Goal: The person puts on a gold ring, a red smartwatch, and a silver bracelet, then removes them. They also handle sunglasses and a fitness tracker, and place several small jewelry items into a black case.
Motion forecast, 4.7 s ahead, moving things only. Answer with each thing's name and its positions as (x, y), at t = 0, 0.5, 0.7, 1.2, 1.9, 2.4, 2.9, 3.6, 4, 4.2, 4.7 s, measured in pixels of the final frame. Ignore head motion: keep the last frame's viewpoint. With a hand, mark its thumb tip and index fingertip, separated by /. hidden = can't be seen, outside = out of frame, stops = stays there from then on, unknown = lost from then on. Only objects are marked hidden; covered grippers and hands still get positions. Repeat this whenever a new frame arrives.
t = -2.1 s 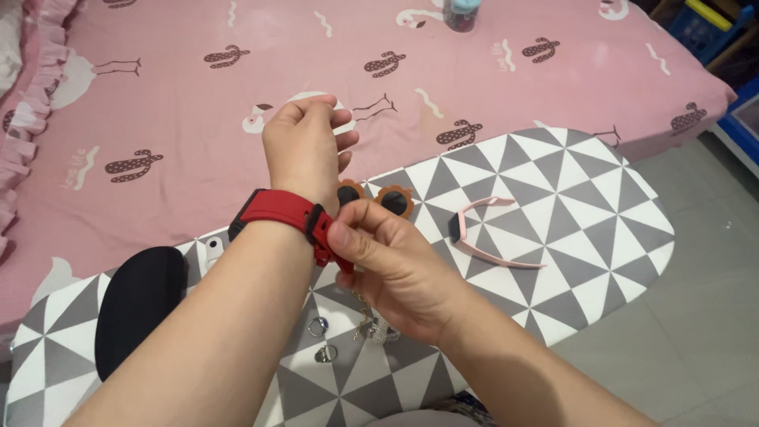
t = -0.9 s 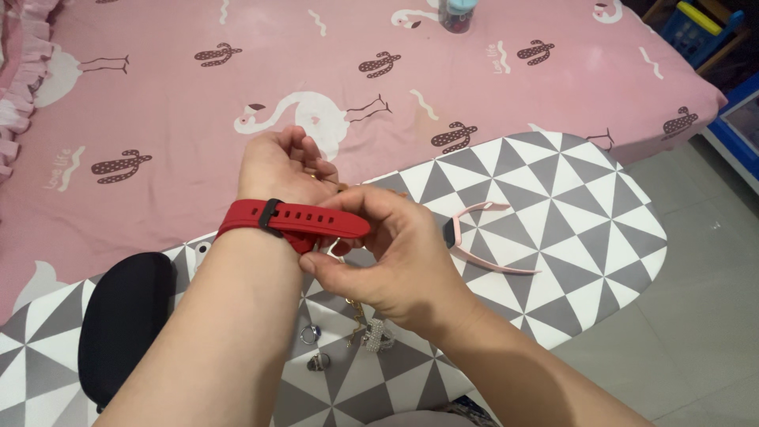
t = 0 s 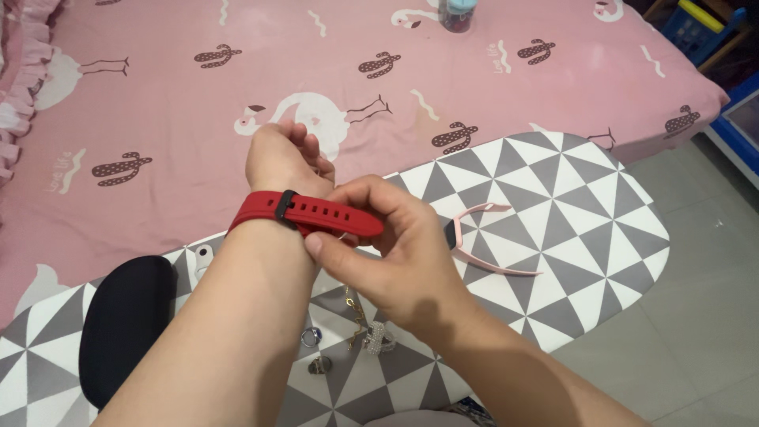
red-strap watch with black case: (281, 213) (267, 221) (278, 226) (275, 222) (275, 225) (255, 211) (246, 216) (260, 222) (252, 216) stops
left hand: (286, 135)/(291, 133) (275, 139)/(280, 139) (282, 142)/(296, 139) (279, 140)/(291, 137) (286, 139)/(297, 139) (241, 124)/(252, 119) (228, 103)/(242, 101) (247, 88)/(261, 83) (235, 89)/(248, 85) (231, 96)/(245, 93) (231, 99)/(245, 97)
right hand: (319, 249)/(325, 222) (350, 238)/(340, 240) (321, 212)/(314, 216) (325, 228)/(311, 225) (316, 219)/(314, 219) (311, 217)/(313, 223) (336, 202)/(315, 225) (329, 222)/(318, 239) (320, 213)/(307, 232) (317, 214)/(307, 235) (311, 219)/(308, 246)

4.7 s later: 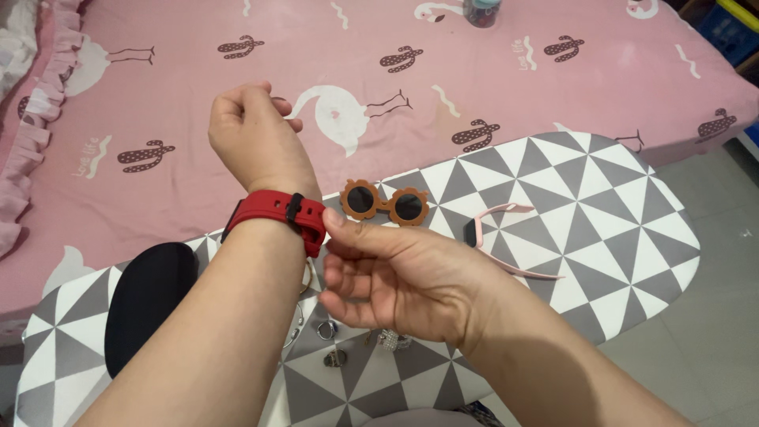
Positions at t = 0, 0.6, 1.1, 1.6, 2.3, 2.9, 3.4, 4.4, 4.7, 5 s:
red-strap watch with black case: (273, 212) (273, 217) (273, 217) (277, 219) (280, 227) (327, 209) (299, 200) (261, 256) (268, 273) (258, 284)
left hand: (256, 89)/(270, 88) (260, 96)/(271, 96) (257, 95)/(268, 94) (266, 91)/(273, 93) (277, 100)/(285, 99) (456, 91)/(460, 94) (419, 113)/(429, 111) (347, 207)/(357, 171) (351, 223)/(363, 169) (340, 232)/(347, 177)
right hand: (334, 213)/(330, 240) (335, 221)/(326, 238) (331, 226)/(322, 243) (327, 219)/(324, 243) (327, 233)/(319, 247) (394, 199)/(312, 189) (366, 189)/(294, 180) (358, 245)/(380, 169) (338, 248)/(351, 165) (366, 235)/(368, 168)

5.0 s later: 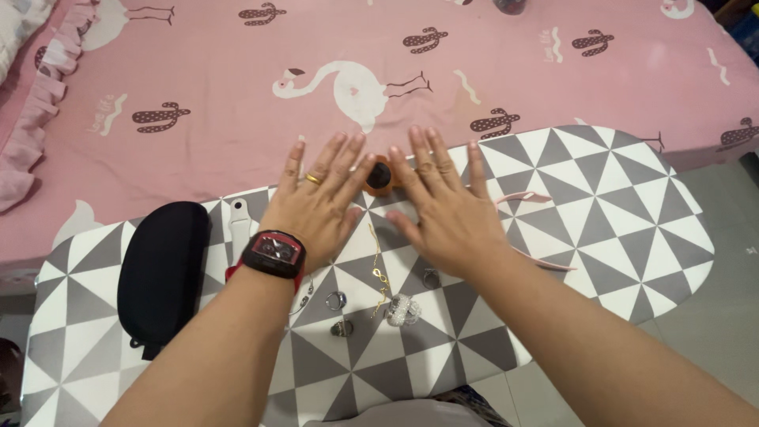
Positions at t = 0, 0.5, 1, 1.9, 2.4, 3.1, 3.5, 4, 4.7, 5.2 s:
red-strap watch with black case: (273, 254) (273, 249) (275, 239) (279, 247) (278, 249) (285, 252) (289, 243) (301, 232) (315, 215) (330, 213)
left hand: (357, 208)/(371, 152) (367, 211)/(367, 152) (327, 168)/(335, 161) (330, 167)/(337, 165) (349, 172)/(362, 169) (365, 197)/(365, 203) (364, 185)/(373, 190) (370, 172)/(379, 178) (340, 154)/(353, 155) (346, 144)/(358, 147)
right hand: (386, 213)/(394, 144) (398, 206)/(414, 141) (369, 233)/(361, 225) (329, 295)/(357, 278) (358, 278)/(330, 262) (338, 269)/(341, 254) (329, 237)/(334, 221) (337, 244)/(333, 216) (347, 228)/(340, 205) (367, 231)/(362, 220)

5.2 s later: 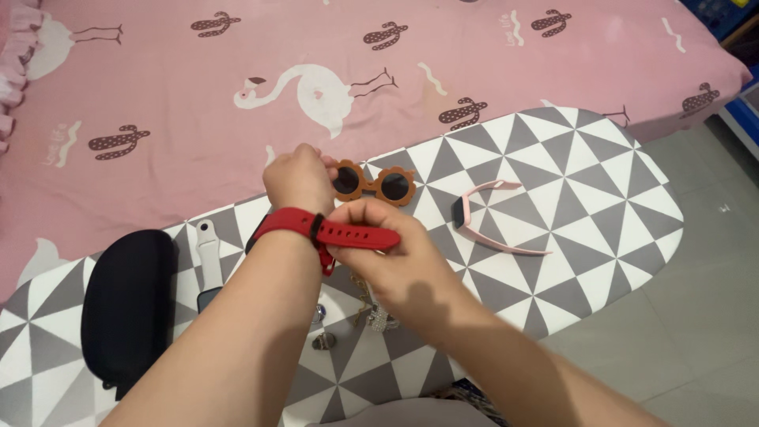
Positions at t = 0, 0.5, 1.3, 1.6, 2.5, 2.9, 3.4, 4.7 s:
red-strap watch with black case: (291, 228) (301, 224) (404, 232) (374, 218) (239, 231) (205, 273) (171, 326) (143, 341)
black zippered glasses case: (128, 308) (128, 308) (128, 308) (128, 308) (128, 308) (128, 308) (96, 308) (82, 313)
left hand: (309, 151)/(322, 153) (323, 147)/(335, 147) (366, 129)/(395, 167) (398, 201)/(406, 219) (230, 219)/(245, 224) (199, 263)/(210, 263) (173, 315)/(175, 312) (265, 291)/(265, 292)
right hand: (330, 242)/(325, 231) (335, 268)/(326, 252) (462, 147)/(445, 155) (451, 119)/(454, 136) (366, 209)/(361, 200) (339, 240)/(335, 234) (304, 274)/(304, 263) (325, 272)/(319, 269)

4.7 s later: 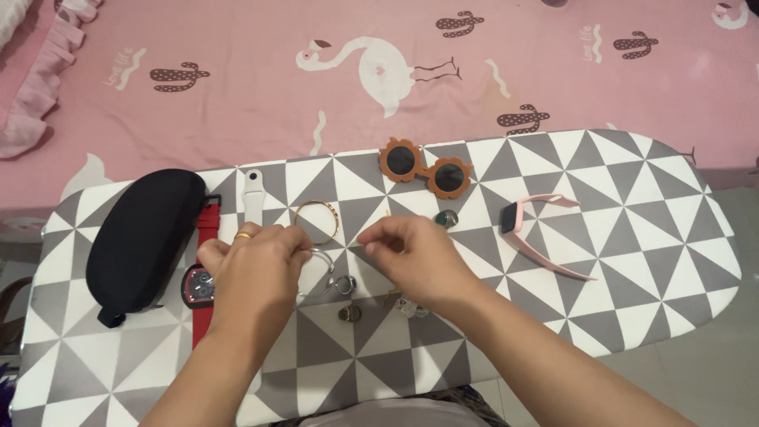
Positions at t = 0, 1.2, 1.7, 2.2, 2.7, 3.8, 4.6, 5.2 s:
silver open bangle bracelet: (312, 273) (294, 306) (278, 247) (303, 214) (339, 165) (346, 126) (357, 142) (315, 175)
left hand: (305, 253)/(305, 255) (381, 179)/(385, 174) (378, 245)/(384, 241) (382, 178)/(394, 177) (429, 124)/(439, 122) (457, 49)/(457, 52) (475, 50)/(474, 60) (402, 140)/(405, 133)
right hand: (368, 248)/(360, 243) (305, 287)/(308, 291) (303, 251)/(307, 249) (331, 212)/(286, 243) (367, 145)/(313, 182) (374, 116)/(302, 149) (386, 130)/(329, 146) (385, 172)/(403, 161)

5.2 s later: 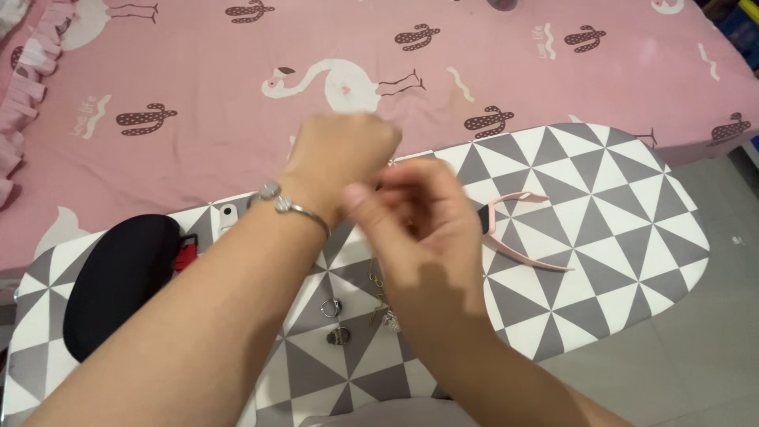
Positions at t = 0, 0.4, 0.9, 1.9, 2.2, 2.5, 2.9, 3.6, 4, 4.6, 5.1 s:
silver open bangle bracelet: (288, 208) hidden hidden hidden hidden (297, 314) (291, 328) (312, 318) stops
orange flower-shaped sunglasses: (388, 187) (388, 187) (388, 187) (388, 187) (388, 187) (388, 187) (388, 187) (388, 187) (388, 187) (428, 176) (479, 216)
left hand: (371, 162)/(374, 155) (380, 208)/(385, 201) (374, 202)/(376, 194) (399, 128)/(400, 138) (338, 65)/(352, 78) (311, 274)/(302, 278) (296, 285)/(294, 282) (344, 271)/(350, 273) (359, 224)/(355, 207) (372, 194)/(365, 176) (385, 221)/(381, 210)
right hand: (351, 201)/(369, 187) (326, 237)/(332, 228) (335, 266)/(331, 240) (336, 266)/(323, 257) (321, 267)/(314, 255) (320, 308)/(321, 308) (327, 284)/(315, 280) (436, 262)/(434, 260) (432, 244)/(429, 227) (444, 249)/(442, 236) (452, 188)/(431, 187)

